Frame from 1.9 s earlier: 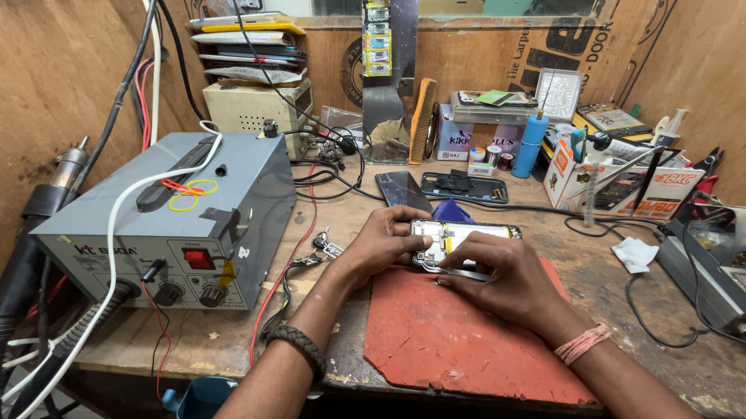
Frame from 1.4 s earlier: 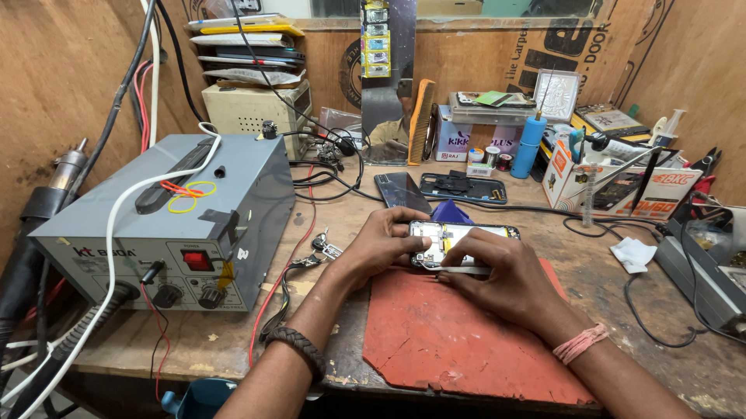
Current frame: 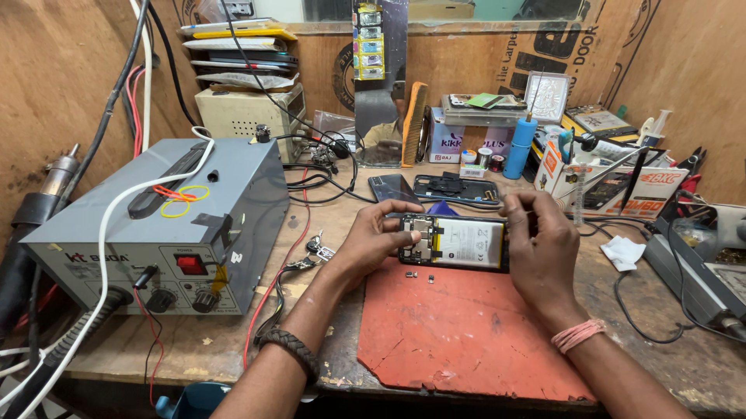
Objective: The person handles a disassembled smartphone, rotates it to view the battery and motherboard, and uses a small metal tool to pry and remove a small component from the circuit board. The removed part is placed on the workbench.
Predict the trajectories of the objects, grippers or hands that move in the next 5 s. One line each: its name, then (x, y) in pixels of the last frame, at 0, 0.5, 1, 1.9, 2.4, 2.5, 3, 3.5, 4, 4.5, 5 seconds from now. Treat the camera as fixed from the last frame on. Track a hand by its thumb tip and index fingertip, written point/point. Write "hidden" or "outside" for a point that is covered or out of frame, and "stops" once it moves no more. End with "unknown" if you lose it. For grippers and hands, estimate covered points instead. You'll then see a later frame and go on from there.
disassembled smartphone with exposed battery: (455, 242) (455, 243) (456, 244) (426, 226) (422, 235) (425, 236) (444, 202) (450, 209) (458, 208) (460, 211) (460, 215)
metal tweezers: hidden (549, 214) (527, 217) (495, 244) hidden hidden hidden hidden hidden hidden hidden
left hand: (417, 237)/(420, 210) (418, 238)/(417, 214) (418, 238)/(416, 214) (390, 204)/(388, 193) (394, 198)/(388, 189) (398, 201)/(389, 188) (434, 229)/(424, 201) (439, 236)/(424, 191) (454, 253)/(454, 244) (458, 256)/(459, 250) (451, 261)/(457, 250)
right hand: (510, 199)/(510, 205) (569, 189)/(536, 202) (538, 213)/(516, 210) (503, 249)/(498, 237) (462, 235)/(453, 255) (460, 238)/(452, 259) (477, 220)/(456, 225) (471, 223)/(450, 233) (475, 222)/(459, 230) (475, 223)/(459, 234) (475, 225)/(457, 238)

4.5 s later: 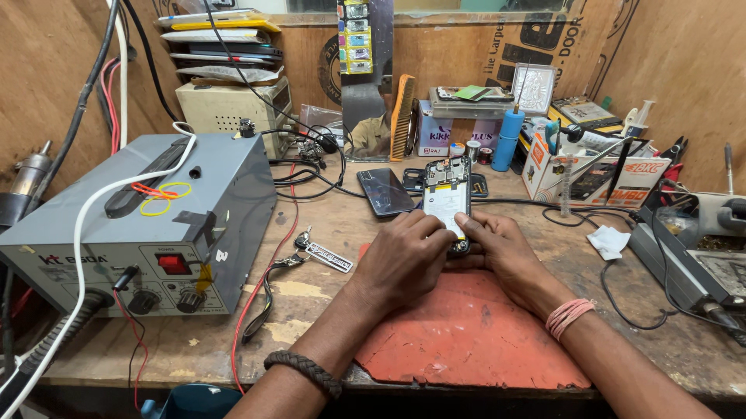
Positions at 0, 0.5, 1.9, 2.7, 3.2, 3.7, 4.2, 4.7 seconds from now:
disassembled smartphone with exposed battery: (446, 204) (447, 207) (450, 205) (447, 205) (446, 199) (418, 206) (382, 192) (381, 193)
metal tweezers: hidden hidden hidden hidden hidden (477, 235) (484, 230) (452, 215)
left hand: (445, 249)/(445, 243) (438, 254)/(444, 243) (444, 250)/(437, 246) (443, 251)/(441, 240) (437, 220)/(429, 206) (411, 204)/(403, 198) (385, 199)/(364, 190) (389, 206)/(364, 189)
right hand: (461, 216)/(445, 226) (462, 217)/(444, 230) (467, 214)/(453, 226) (465, 214)/(449, 226) (467, 210)/(448, 220) (496, 192)/(472, 211) (487, 235)/(495, 233) (459, 222)/(461, 215)

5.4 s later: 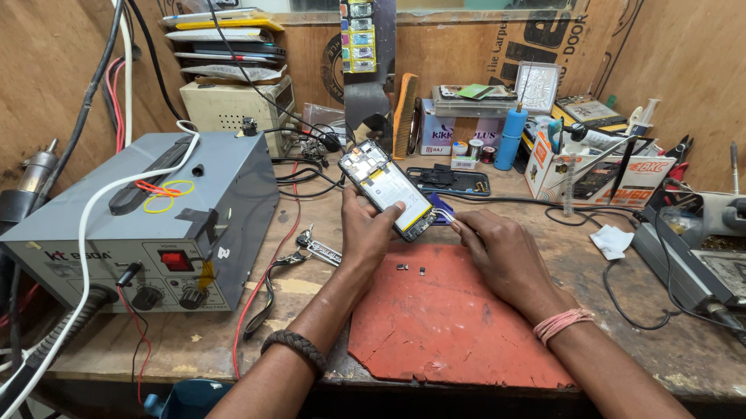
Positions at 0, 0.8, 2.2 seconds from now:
metal tweezers: (448, 218) (447, 217) (463, 213)
left hand: (398, 204)/(369, 177) (399, 205)/(375, 181) (415, 225)/(378, 183)
right hand: (458, 227)/(458, 217) (459, 225)/(457, 222) (471, 218)/(474, 218)

